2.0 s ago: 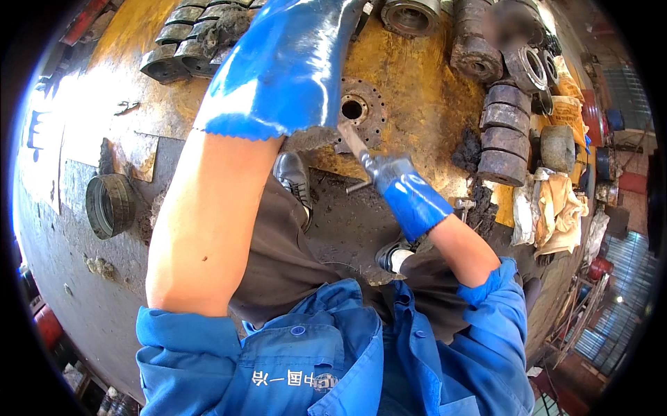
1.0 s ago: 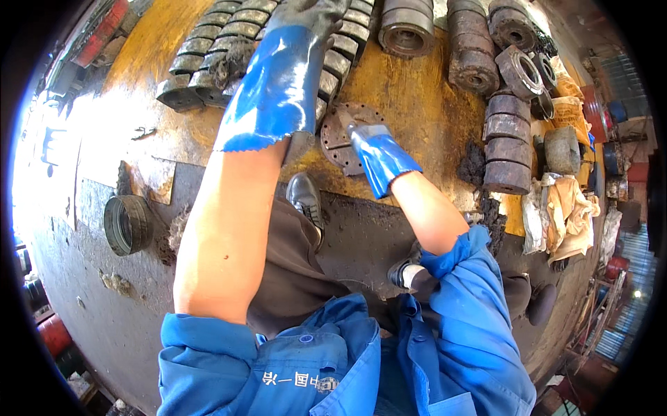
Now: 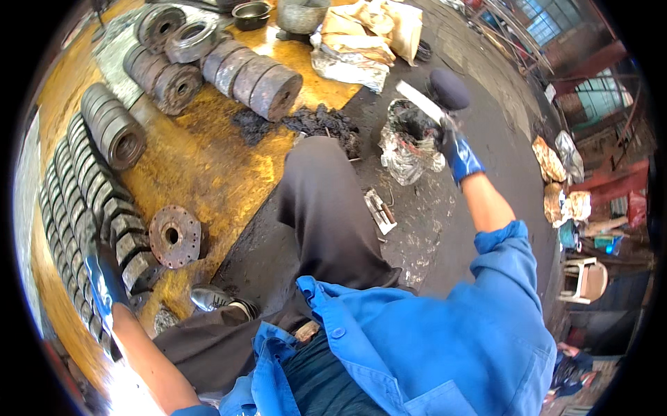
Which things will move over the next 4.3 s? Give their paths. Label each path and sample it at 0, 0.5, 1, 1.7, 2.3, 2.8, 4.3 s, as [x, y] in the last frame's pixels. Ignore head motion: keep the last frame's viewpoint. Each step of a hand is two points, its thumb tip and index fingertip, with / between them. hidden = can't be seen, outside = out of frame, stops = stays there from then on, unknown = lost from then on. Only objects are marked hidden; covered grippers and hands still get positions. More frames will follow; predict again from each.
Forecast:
long metal scraper with T-handle: [427, 106] [426, 197] [449, 151] [211, 99] [232, 116] [221, 103] [203, 211]
rusty round flange with bolt holes: [173, 235] [173, 235] [173, 235] [173, 235] [173, 235] [191, 224] [168, 235]
left hand: [96, 231]/[100, 214] [109, 228]/[114, 218] [124, 241]/[126, 226] [179, 261]/[178, 259] [214, 266]/[216, 266] [252, 219]/[250, 219] [79, 243]/[68, 238]
right hand: [443, 116]/[434, 119] [441, 206]/[429, 205] [465, 170]/[457, 178] [252, 87]/[234, 102] [257, 109]/[251, 121] [264, 106]/[255, 110] [214, 214]/[211, 213]

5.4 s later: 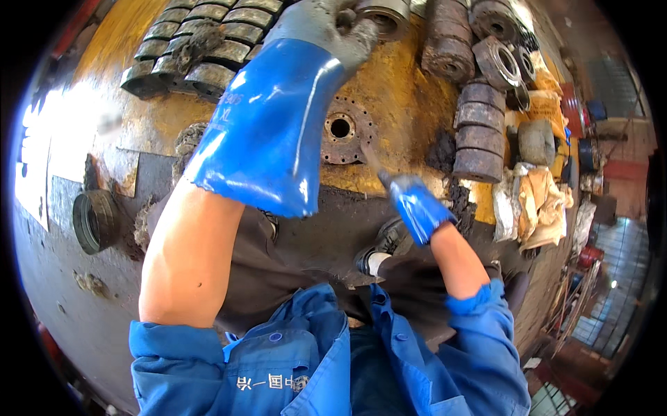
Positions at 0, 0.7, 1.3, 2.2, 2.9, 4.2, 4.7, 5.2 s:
long metal scraper with T-handle: [374, 162] [355, 167] [357, 180] [342, 171] [321, 143] [331, 142] [327, 121] [339, 110]
left hand: [368, 32]/[354, 9] [355, 18]/outside [354, 15]/outside [329, 5]/outside outside [317, 12]/outside [324, 7]/outside [320, 8]/outside
right hand: [391, 187]/[386, 177] [367, 179]/[378, 192] [365, 186]/[380, 198] [351, 182]/[362, 192] [330, 161]/[332, 167] [333, 163]/[336, 162] [327, 135]/[328, 137] [340, 143]/[337, 140]

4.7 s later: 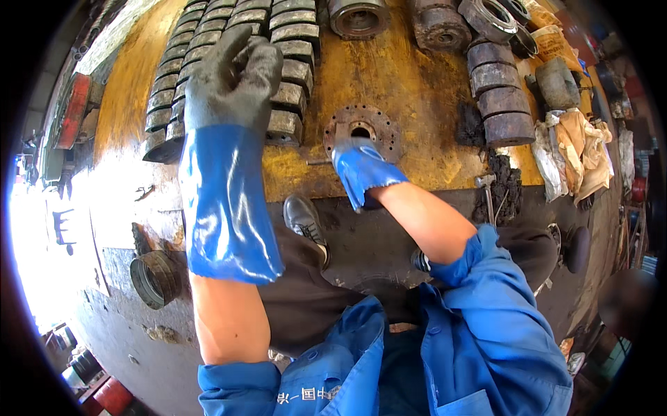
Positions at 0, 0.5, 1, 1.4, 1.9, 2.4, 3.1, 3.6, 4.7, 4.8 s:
long metal scraper with T-handle: [343, 135] [350, 122] [381, 171] [392, 174] [389, 159] [403, 152] [386, 169] [390, 166] [384, 122] [385, 123]
left hand: [270, 49]/[252, 31] [268, 51]/[245, 32] [280, 45]/[257, 22] [295, 50]/[274, 25] [283, 53]/[269, 29] [310, 47]/[293, 28] [300, 41]/[281, 23] [305, 51]/[282, 28] [285, 40]/[269, 21] [294, 38]/[275, 18]
right hand: [348, 149]/[350, 150] [361, 154]/[358, 151] [391, 189]/[388, 168] [400, 188]/[399, 183] [400, 185]/[402, 183] [418, 177]/[411, 165] [401, 185]/[399, 179] [406, 184]/[405, 176] [398, 133]/[394, 130] [401, 132]/[398, 129]

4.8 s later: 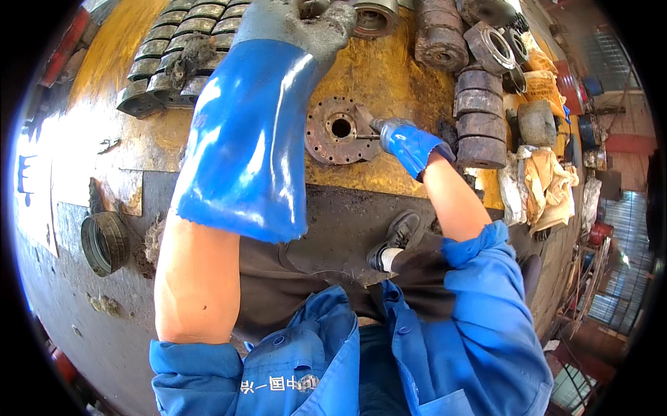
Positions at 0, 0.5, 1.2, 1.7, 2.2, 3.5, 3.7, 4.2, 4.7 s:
long metal scraper with T-handle: [370, 120] [375, 160] [363, 179] [358, 186] [344, 175] [347, 153] [345, 159] [363, 161] [340, 140]
left hand: [335, 10]/outside [323, 11]/outside [339, 23]/[319, 1] [337, 29]/[319, 7] [350, 25]/[335, 4] [374, 1]/outside [363, 28]/[343, 3] [354, 33]/[337, 10] [364, 40]/[348, 10]
right hand: [383, 131]/[380, 128] [390, 172]/[392, 172] [375, 191]/[384, 192] [349, 182]/[359, 186] [367, 186]/[372, 195] [365, 172]/[367, 172] [361, 173]/[360, 174] [376, 177]/[378, 183] [348, 158]/[353, 168]

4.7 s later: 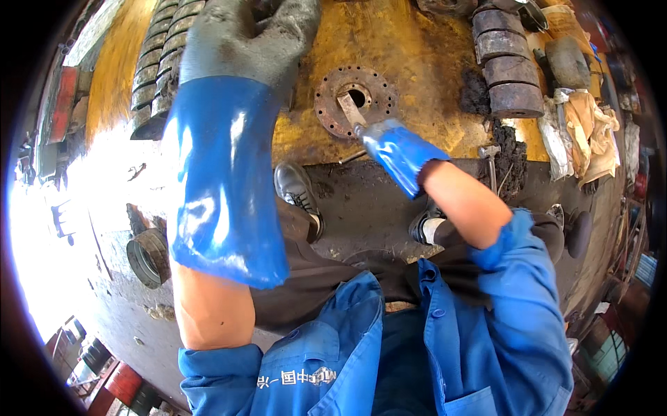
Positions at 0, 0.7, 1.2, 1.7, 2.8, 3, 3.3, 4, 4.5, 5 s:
long metal scraper with T-handle: [353, 114] [343, 103] [356, 106] [356, 135] [381, 118] [373, 105] [370, 100] [381, 129] [397, 114] [362, 84]
left hand: [307, 9]/outside [314, 22]/outside [278, 18]/outside [296, 14]/outside [289, 25]/[263, 1] [301, 14]/outside [274, 19]/outside [294, 17]/outside [289, 3]/outside [303, 4]/outside
right hand: [364, 132]/[374, 141] [338, 142]/[334, 138] [341, 139]/[343, 135] [347, 146]/[348, 159] [383, 134]/[395, 135] [387, 112]/[403, 127] [395, 110]/[415, 122] [393, 143]/[407, 155] [407, 120]/[407, 117] [379, 93]/[392, 99]

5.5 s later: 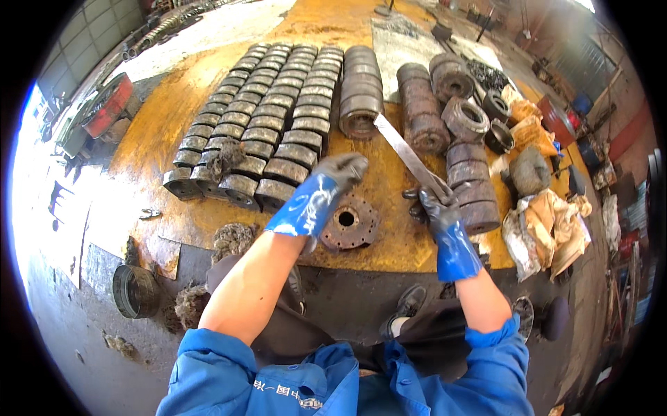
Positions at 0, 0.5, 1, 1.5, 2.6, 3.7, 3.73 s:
long metal scraper with T-handle: [413, 161] [399, 161] [394, 184] [419, 167] [415, 184] [385, 190] [385, 188]
left hand: [374, 162]/[368, 158] [420, 177]/[430, 182] [347, 121]/[364, 127] [372, 150]/[377, 133] [355, 160]/[357, 111] [370, 172]/[354, 119] [371, 172]/[355, 119]
right hand: [423, 196]/[419, 178] [424, 208]/[416, 205] [423, 218]/[413, 221] [444, 211]/[434, 212] [441, 211]/[431, 211] [423, 220]/[404, 222] [424, 220]/[407, 222]

